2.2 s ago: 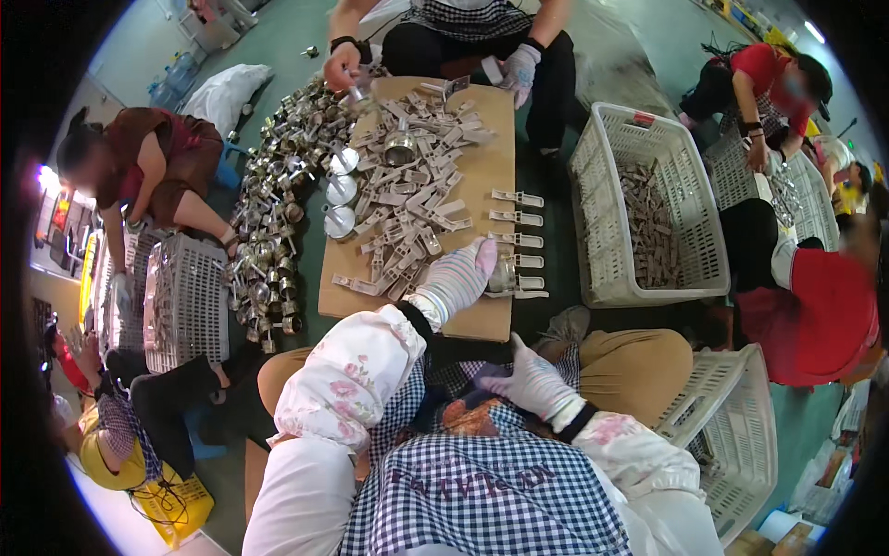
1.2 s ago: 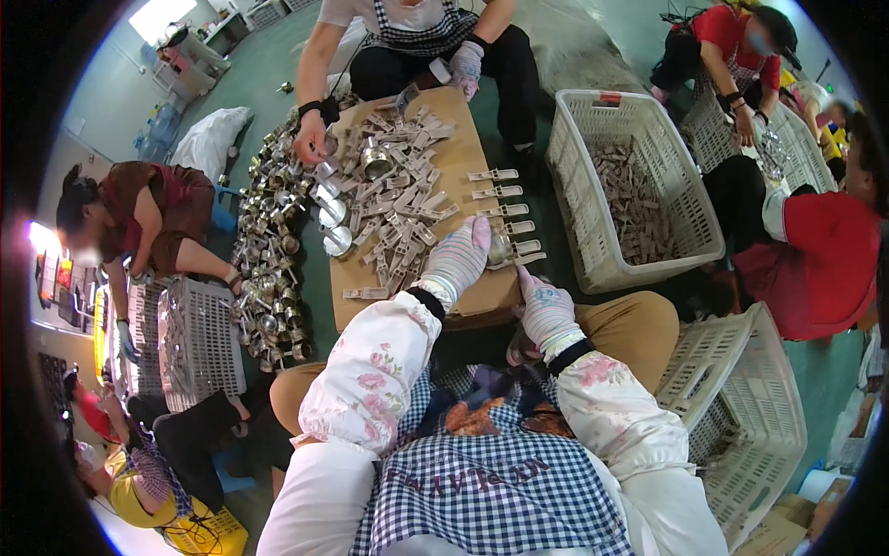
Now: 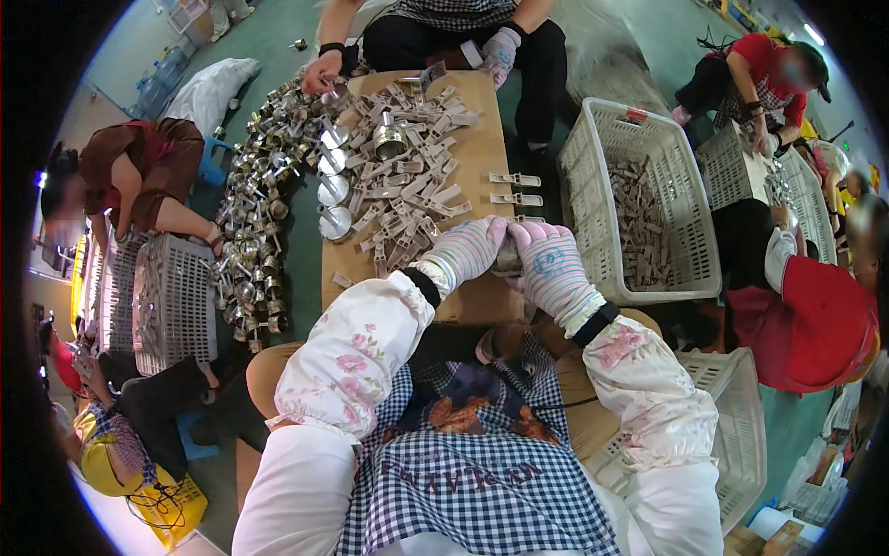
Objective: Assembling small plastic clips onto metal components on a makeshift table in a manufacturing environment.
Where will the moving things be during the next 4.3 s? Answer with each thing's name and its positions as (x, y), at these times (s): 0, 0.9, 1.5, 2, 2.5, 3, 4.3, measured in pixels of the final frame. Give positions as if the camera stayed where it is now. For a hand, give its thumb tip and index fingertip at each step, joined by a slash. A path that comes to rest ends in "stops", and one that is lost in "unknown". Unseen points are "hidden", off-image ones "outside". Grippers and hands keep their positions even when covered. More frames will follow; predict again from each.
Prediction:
metal cylinder component with attached clips: (507, 256) (505, 253) (502, 250) (493, 253) (481, 252) (489, 251) (503, 230)
left hand: (500, 220)/(497, 226) (492, 219)/(490, 223) (486, 223)/(486, 213) (479, 230)/(484, 219) (473, 227)/(473, 224) (483, 227)/(480, 221) (475, 212)/(472, 191)
right hand: (512, 279)/(512, 225) (510, 274)/(510, 223) (512, 271)/(511, 222) (506, 265)/(508, 229) (501, 246)/(500, 233) (504, 242)/(502, 230) (516, 253)/(516, 203)

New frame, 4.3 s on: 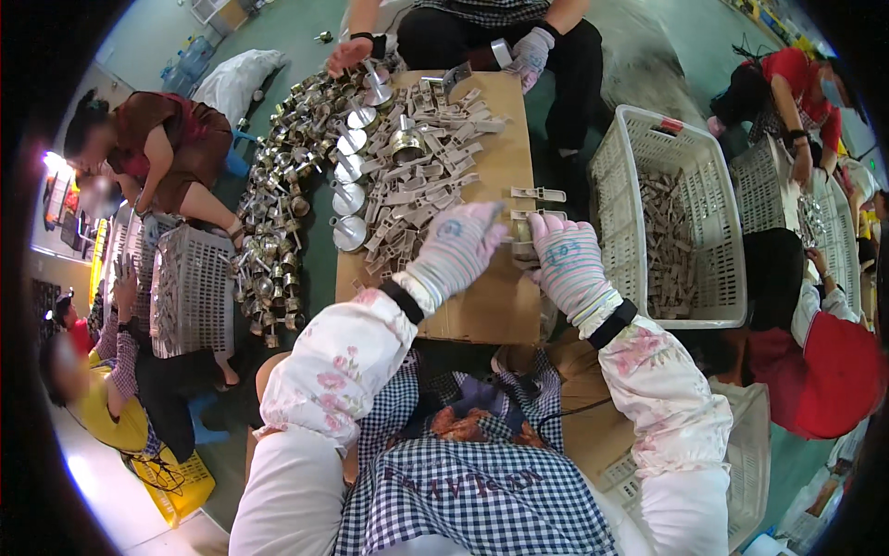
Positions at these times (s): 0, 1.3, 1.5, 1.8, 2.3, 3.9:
metal cylinder component with attached clips: (525, 247) (524, 221) (534, 214) (526, 205) (523, 194) (536, 242)
left hand: (495, 228)/(494, 205) (515, 210)/(513, 197) (520, 199)/(515, 200) (515, 183)/(512, 185) (513, 157)/(505, 164) (529, 259)/(525, 227)
right hand: (537, 272)/(540, 220) (527, 251)/(541, 217) (537, 243)/(544, 188) (530, 231)/(539, 188) (535, 219)/(535, 166) (544, 276)/(544, 212)

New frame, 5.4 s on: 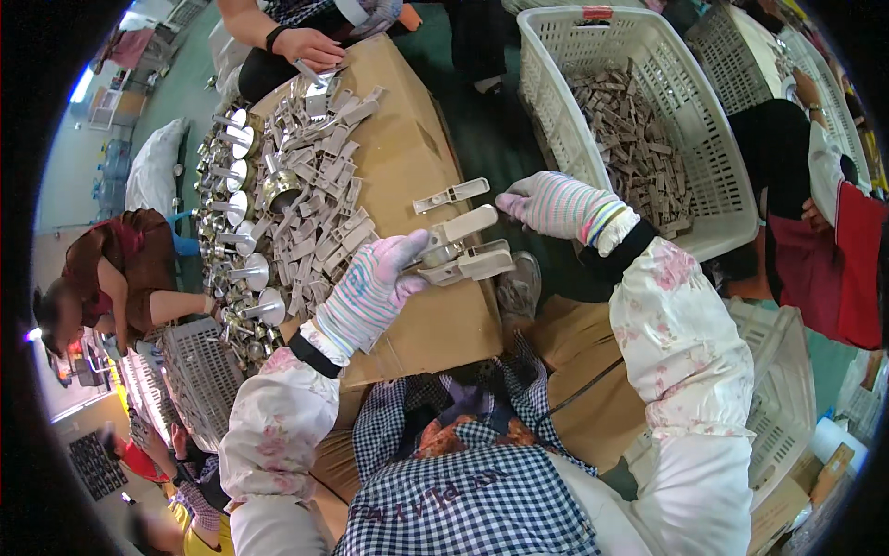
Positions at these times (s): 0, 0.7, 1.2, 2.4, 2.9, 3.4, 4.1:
metal cylinder component with attached clips: (442, 253) (445, 275) (453, 281) stops
beige plastic clip: (451, 196) (451, 196) (451, 196) (452, 198) (453, 216) (455, 212) (478, 243)
left hand: (425, 282)/(425, 236) (432, 304)/(453, 288) (421, 313)/(460, 304) (430, 313)/(459, 302) (428, 315)/(460, 304) (425, 313)/(464, 302) (422, 306)/(464, 295)
right hand: (501, 199)/(517, 205) (474, 212)/(489, 210) (484, 216)/(491, 214) (478, 169)/(488, 173) (475, 197)/(486, 196) (479, 196)/(490, 194) (478, 192)/(490, 177)

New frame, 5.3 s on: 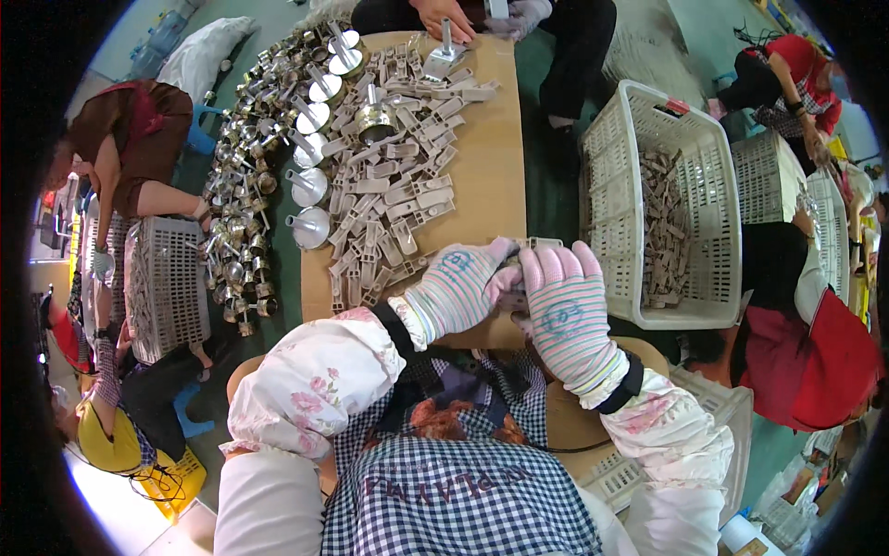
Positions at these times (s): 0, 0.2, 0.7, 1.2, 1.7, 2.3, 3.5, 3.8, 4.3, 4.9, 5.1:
metal cylinder component with attached clips: (513, 285) (516, 282) (512, 284) (514, 290) (514, 289) (513, 292) (512, 288) (520, 279) (520, 242) (520, 199) (519, 178)
left hand: (510, 271)/(503, 254) (505, 277)/(498, 257) (510, 272)/(502, 254) (510, 276)/(504, 259) (511, 274)/(502, 259) (503, 283)/(496, 267) (513, 296)/(503, 265) (508, 287)/(508, 255) (505, 229)/(498, 215) (499, 187)/(495, 182) (506, 169)/(498, 171)
right hand: (521, 317)/(530, 249) (521, 315)/(529, 250) (521, 312)/(527, 252) (523, 321)/(525, 260) (522, 321)/(525, 260) (522, 326)/(526, 266) (517, 327)/(538, 281) (520, 321)/(541, 273) (524, 276)/(536, 230) (527, 240)/(541, 198) (520, 214)/(526, 159)

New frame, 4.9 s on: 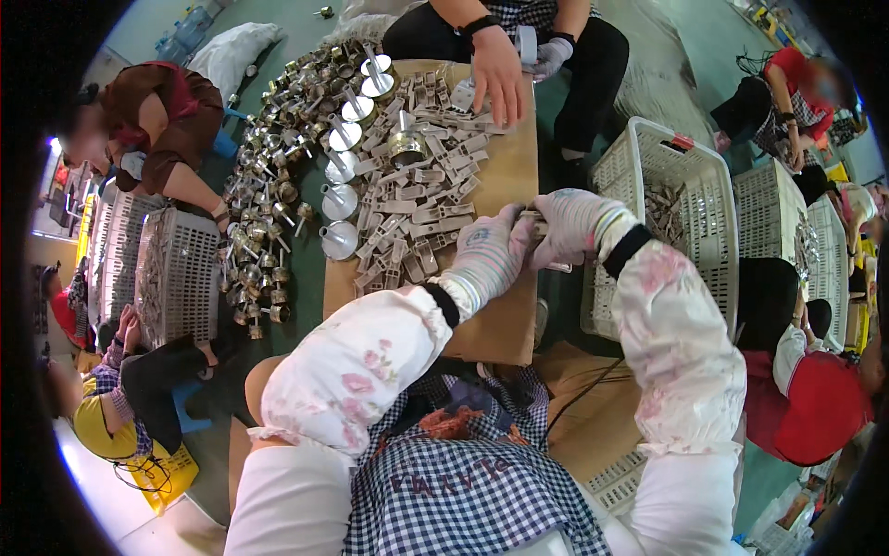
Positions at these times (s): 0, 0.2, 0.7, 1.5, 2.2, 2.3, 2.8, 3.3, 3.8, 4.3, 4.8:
metal cylinder component with attached clips: (533, 228) (534, 209) (540, 185) (538, 172) (531, 286) (530, 278) (533, 248) (543, 209) (543, 177) (537, 151) (537, 131)
left hand: (516, 216)/(511, 210) (523, 200)/(514, 201) (525, 170)/(517, 169) (530, 142)/(522, 145) (519, 255)/(512, 255) (522, 252)/(515, 252) (519, 212)/(509, 211) (535, 164)/(521, 180) (528, 146)/(519, 151) (522, 106)/(518, 126) (531, 99)/(522, 104)
right hand: (538, 266)/(552, 228) (533, 241)/(541, 191) (536, 223)/(538, 169) (540, 189)/(542, 143) (539, 311)/(543, 264) (538, 307)/(544, 259) (548, 277)/(549, 216) (544, 230)/(552, 170) (551, 206)/(544, 137) (548, 180)/(543, 112) (541, 145)/(539, 98)

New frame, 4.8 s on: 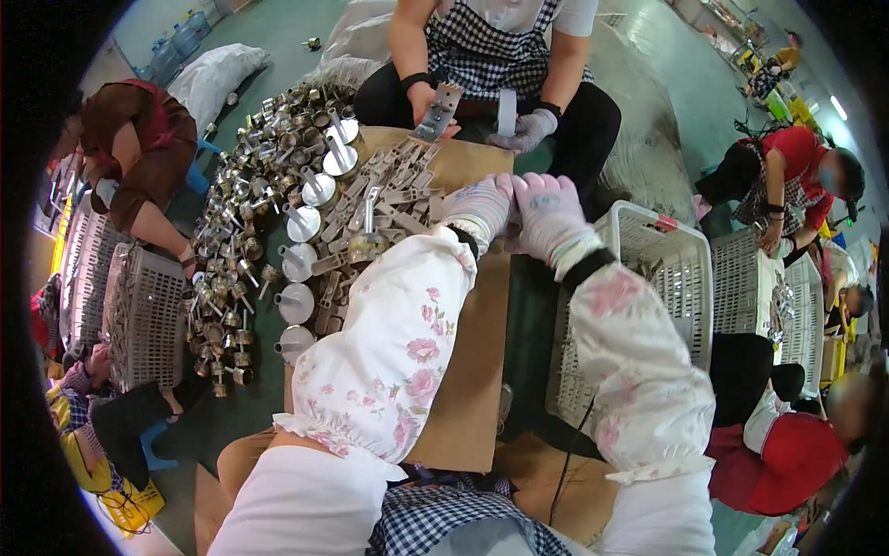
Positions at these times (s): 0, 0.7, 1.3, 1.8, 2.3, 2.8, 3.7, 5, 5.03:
metal cylinder component with attached clips: (513, 222) hidden hidden hidden hidden hidden (506, 415) (505, 390) (506, 389)
left hand: (509, 186)/(499, 188) (508, 183)/(500, 191) (508, 184)/(496, 184) (501, 179)/(492, 189) (501, 174)/(490, 186) (514, 221)/(499, 231) (461, 418)/(464, 409) (470, 392)/(468, 385) (470, 393)/(467, 384)
right hand: (515, 240)/(518, 186) (506, 235)/(517, 189) (513, 232)/(517, 189) (520, 234)/(516, 192) (517, 236)/(515, 189) (509, 286)/(523, 233) (503, 316)/(538, 266) (508, 454)/(494, 428) (506, 455)/(496, 427)

